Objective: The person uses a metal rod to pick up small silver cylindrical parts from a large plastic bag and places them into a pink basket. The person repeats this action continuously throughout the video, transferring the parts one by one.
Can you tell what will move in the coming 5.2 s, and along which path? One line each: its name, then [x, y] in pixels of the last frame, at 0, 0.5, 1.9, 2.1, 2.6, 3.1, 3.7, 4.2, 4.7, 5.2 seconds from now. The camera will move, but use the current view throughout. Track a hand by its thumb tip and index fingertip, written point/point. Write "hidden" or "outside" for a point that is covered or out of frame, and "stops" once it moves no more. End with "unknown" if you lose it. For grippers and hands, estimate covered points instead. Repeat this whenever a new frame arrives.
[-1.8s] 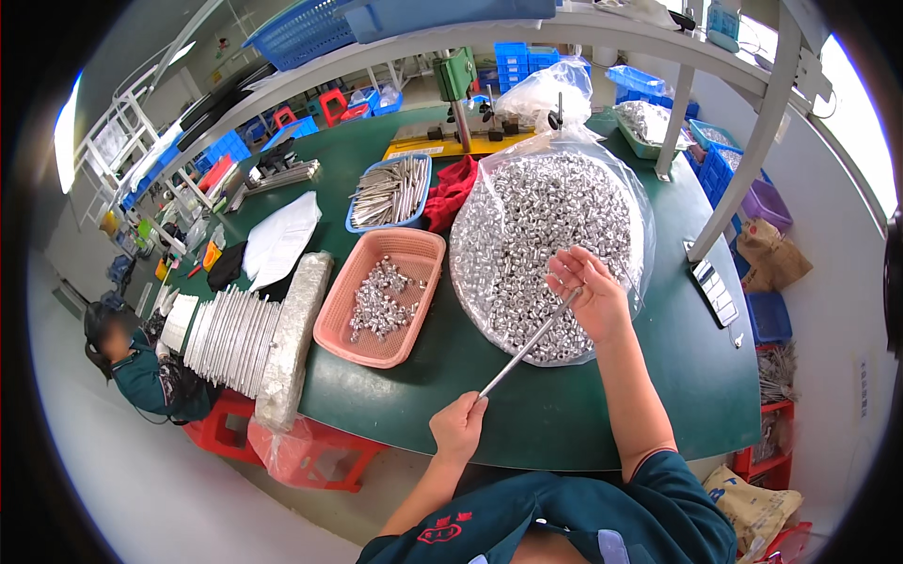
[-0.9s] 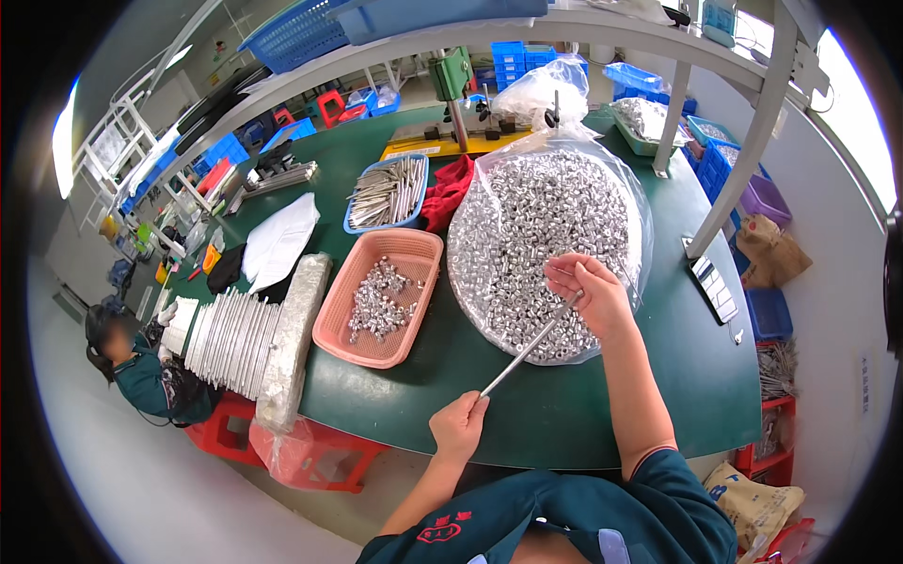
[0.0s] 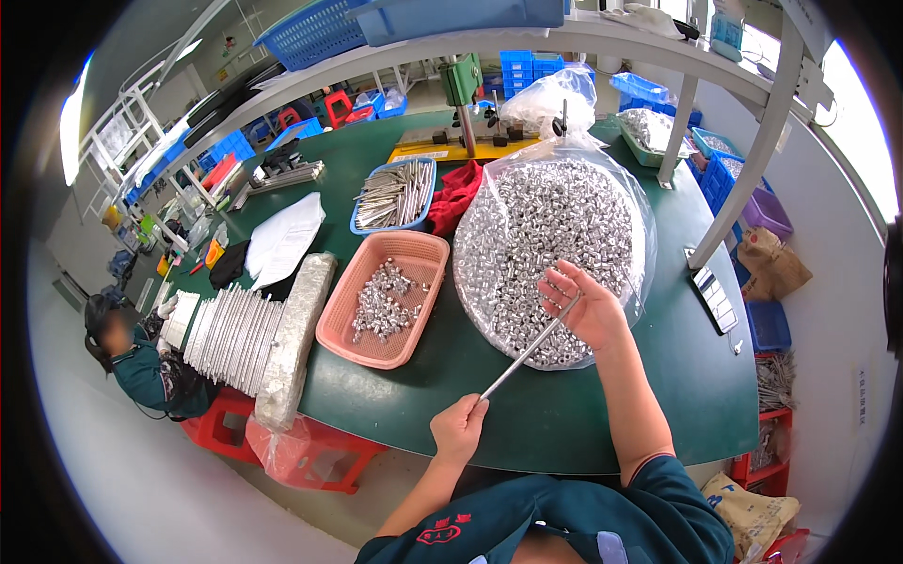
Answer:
right hand: [582, 272]/[562, 264] [577, 279]/[556, 270] [561, 322]/[560, 302] [556, 316]/[551, 303] [586, 278]/[580, 276] [581, 279]/[575, 276] [580, 276]/[575, 274] [579, 283]/[579, 279] [569, 285]/[569, 282] [579, 280]/[570, 274]

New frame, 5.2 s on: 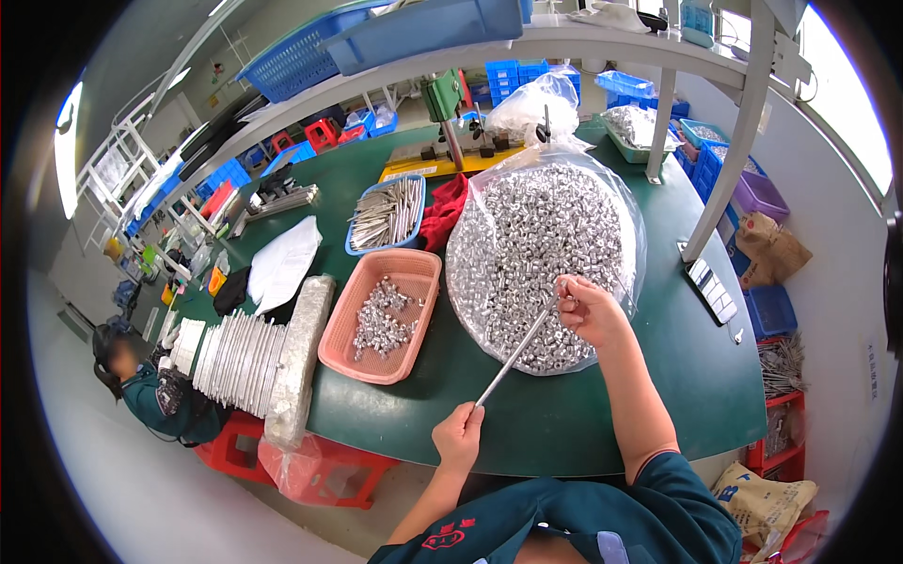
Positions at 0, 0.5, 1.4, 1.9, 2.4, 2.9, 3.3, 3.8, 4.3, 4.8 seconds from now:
right hand: [569, 284]/[560, 279] [542, 295]/[542, 301] [568, 285]/[553, 277] [571, 294]/[562, 285] [562, 292]/[554, 287] [553, 285]/[557, 294] [546, 297]/[539, 297] [568, 282]/[561, 284] [562, 284]/[556, 291] [563, 290]/[550, 280]

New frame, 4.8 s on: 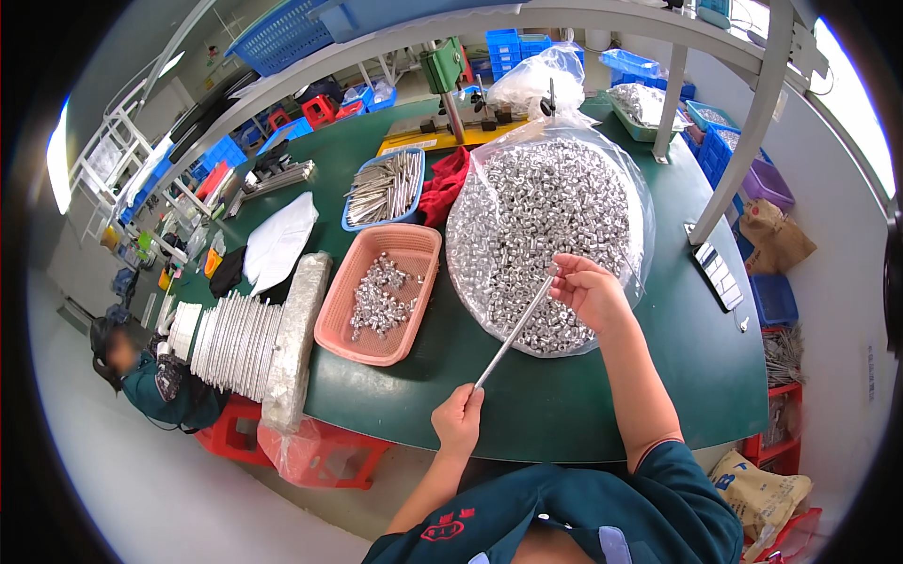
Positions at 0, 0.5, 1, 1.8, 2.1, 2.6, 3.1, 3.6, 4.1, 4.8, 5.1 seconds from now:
thin metal rod: [512, 336] [523, 337] [524, 342] [516, 335] [511, 332] [484, 323] [365, 338] [393, 386] [499, 318] [503, 315] [512, 320]
left hand: [480, 391]/[476, 389] [483, 392]/[478, 391] [483, 394]/[479, 391] [479, 392]/[476, 390] [478, 390]/[475, 389] [461, 389]/[464, 390] [370, 412]/[372, 393] [406, 462]/[420, 457] [471, 379]/[470, 380] stops
right hand: [569, 269]/[555, 258] [576, 263]/[562, 243] [574, 280]/[556, 249] [563, 264]/[560, 270] [556, 266]/[546, 271] [539, 287]/[537, 273] [380, 385]/[369, 379] [404, 278]/[390, 267] [582, 300]/[584, 280] [539, 313]/[538, 299] [555, 288]/[557, 285]

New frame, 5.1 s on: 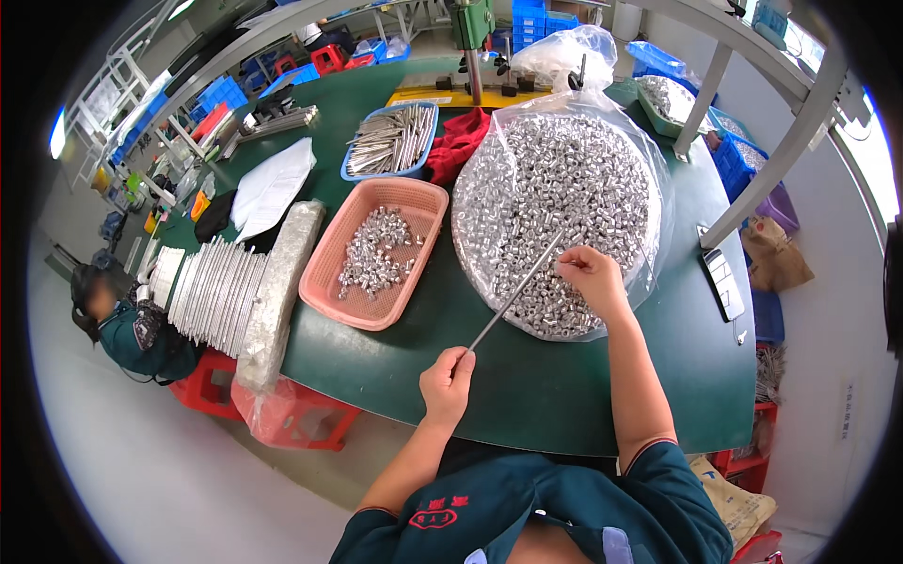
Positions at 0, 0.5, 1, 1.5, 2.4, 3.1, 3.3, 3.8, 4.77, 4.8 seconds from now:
thin metal rod: [514, 295] [531, 306] [530, 307] [521, 306] [517, 302] [508, 309] [508, 300] [529, 308] [521, 301] [522, 301]
right hand: [562, 267]/[565, 264] [595, 247]/[589, 249] [589, 252]/[586, 253] [584, 246]/[578, 248] [589, 245]/[579, 246] [554, 260]/[553, 276] [580, 251]/[567, 253] [605, 234]/[595, 249] [594, 246]/[583, 242] [596, 245]/[585, 240]

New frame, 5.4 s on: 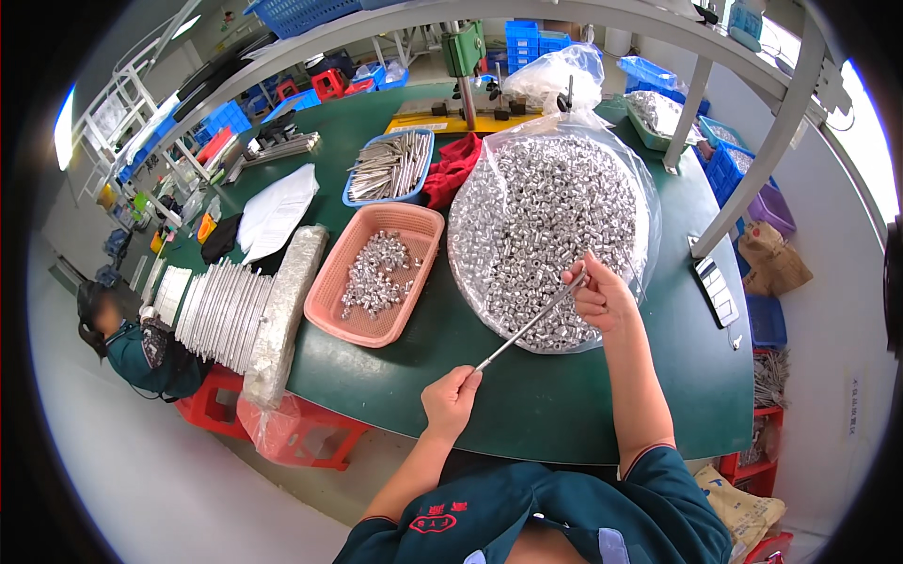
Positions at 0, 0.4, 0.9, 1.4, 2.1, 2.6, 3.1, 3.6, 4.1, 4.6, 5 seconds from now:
thin metal rod: [529, 324] [524, 324] [519, 319] [525, 327] [517, 319] [517, 321] [526, 322] [524, 320] [523, 318] [525, 319] [511, 313]
right hand: [588, 253]/[579, 268] [576, 257]/[569, 269] [585, 264]/[573, 250] [580, 265]/[569, 243] [603, 252]/[592, 248] [591, 258]/[585, 243] [581, 268]/[584, 250] [582, 261]/[575, 245] [586, 258]/[579, 247] [581, 260]/[579, 250] [547, 288]/[544, 264]

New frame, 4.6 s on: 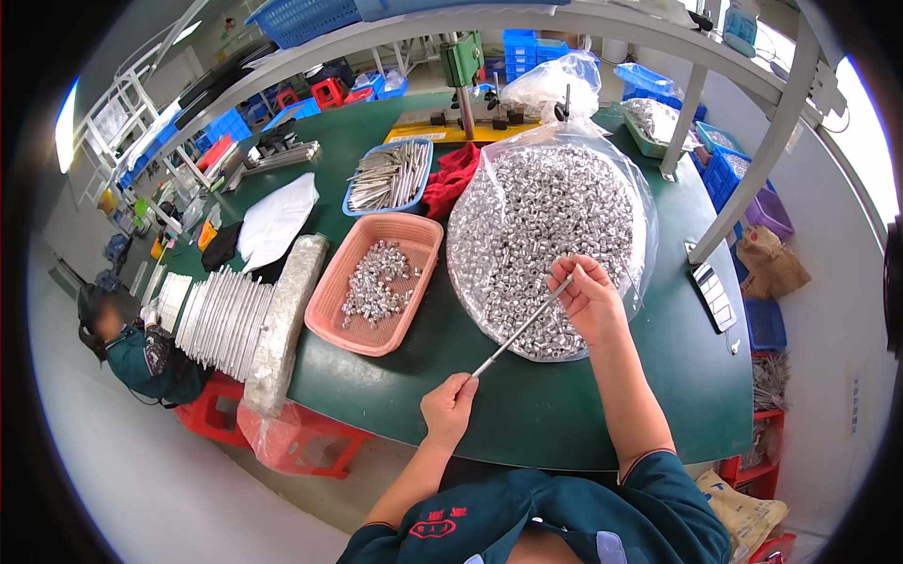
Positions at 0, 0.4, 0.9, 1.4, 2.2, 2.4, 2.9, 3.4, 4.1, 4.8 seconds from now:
right hand: [578, 269]/[576, 259] [545, 297]/[541, 273] [552, 330]/[546, 321] [580, 270]/[572, 277] [576, 274]/[573, 272] [580, 270]/[577, 270] [578, 271]/[575, 267] [537, 320]/[534, 306] [561, 322]/[559, 314] [581, 281]/[577, 285]

